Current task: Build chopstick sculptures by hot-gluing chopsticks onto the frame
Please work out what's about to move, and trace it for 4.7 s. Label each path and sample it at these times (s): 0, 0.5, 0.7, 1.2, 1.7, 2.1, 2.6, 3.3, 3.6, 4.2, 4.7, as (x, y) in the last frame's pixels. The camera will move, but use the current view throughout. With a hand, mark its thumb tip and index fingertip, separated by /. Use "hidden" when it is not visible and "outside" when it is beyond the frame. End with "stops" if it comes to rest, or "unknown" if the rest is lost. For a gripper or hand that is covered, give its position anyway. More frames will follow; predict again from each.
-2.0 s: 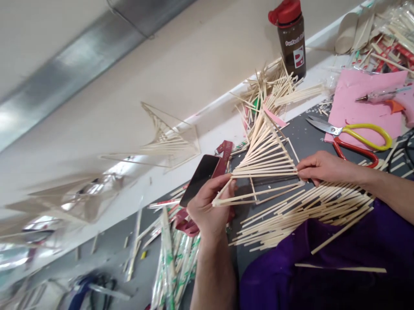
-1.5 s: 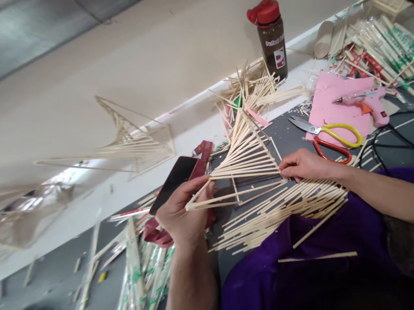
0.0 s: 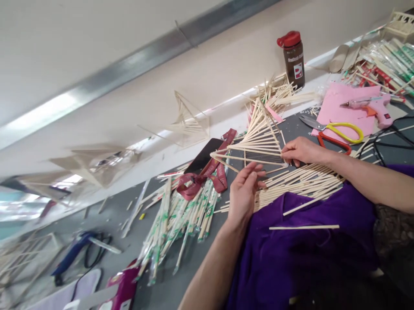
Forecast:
fan-shaped chopstick sculpture: (256, 141) (258, 139) (258, 138) (257, 137) (255, 134) (256, 133) (258, 131) (258, 131) (256, 132) stops
pink hot glue gun: (373, 106) (373, 106) (373, 106) (373, 106) (373, 106) (373, 106) (373, 106) (374, 105) (386, 88) (315, 149) (306, 152)
single wooden chopstick: (255, 151) (256, 149) (255, 148) (255, 146) (254, 144) (250, 141) (249, 141) (250, 141) (249, 142) (252, 144) (251, 145)
left hand: (259, 171)/(256, 164) (266, 158)/(263, 154) (270, 154)/(266, 153) (271, 151)/(268, 151) (270, 149)/(268, 149) (268, 148)/(267, 149) (269, 148)/(266, 148) (269, 147)/(266, 149) (268, 147)/(265, 148) (267, 146)/(265, 148) (265, 147)/(265, 149)
right hand: (284, 158)/(285, 163) (284, 157)/(286, 162) (283, 157)/(286, 162) (283, 155)/(286, 160) (283, 154)/(285, 158) (287, 151)/(286, 155) (391, 102)/(388, 108) (375, 113)/(381, 118) (389, 93)/(386, 98) (321, 163)/(317, 157) (315, 167)/(308, 155)

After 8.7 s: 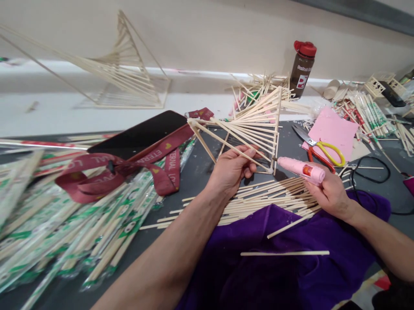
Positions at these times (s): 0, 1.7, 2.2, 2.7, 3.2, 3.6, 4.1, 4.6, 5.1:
pink hot glue gun: (304, 171) (349, 145) (346, 149) stops
right hand: (307, 183)/(303, 167) (357, 151)/(363, 154) (279, 166)/(276, 162) (271, 166)/(268, 167) (273, 165)/(267, 166) (273, 164)/(268, 167) (273, 164)/(268, 167) (272, 165)/(268, 168) (270, 162)/(267, 166)

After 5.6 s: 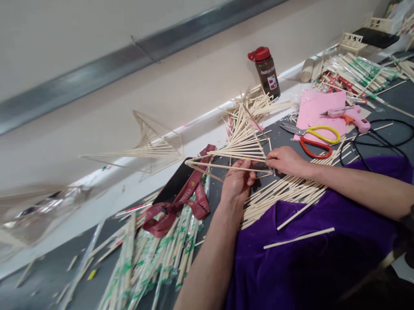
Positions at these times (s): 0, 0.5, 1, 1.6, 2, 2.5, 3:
fan-shaped chopstick sculpture: (239, 145) (239, 146) (239, 145) (238, 152) stops
left hand: (255, 159)/(251, 162) (255, 159)/(251, 161) (255, 158)/(251, 161) (233, 198)/(232, 198) (211, 181)/(183, 154) (213, 172)/(195, 155) (211, 171)/(194, 156)

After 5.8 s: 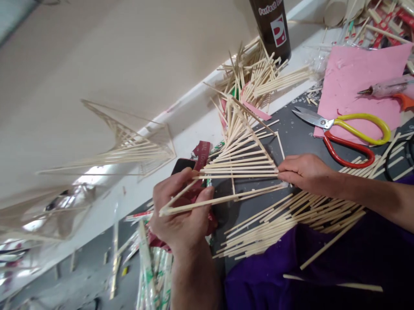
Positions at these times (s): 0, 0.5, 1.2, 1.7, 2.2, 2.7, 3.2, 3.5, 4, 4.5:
fan-shaped chopstick sculpture: (237, 160) (238, 161) (235, 164) (235, 176) (251, 183) (255, 169) (254, 186) (263, 183) stops
right hand: (278, 175)/(280, 184) (282, 176)/(279, 184) (283, 174)/(282, 183) (291, 159)/(283, 159) (295, 189)/(300, 200) (297, 154)/(303, 160) (294, 167)/(292, 177) (294, 150)/(288, 145) (289, 155)/(281, 152) (290, 160)/(290, 164)

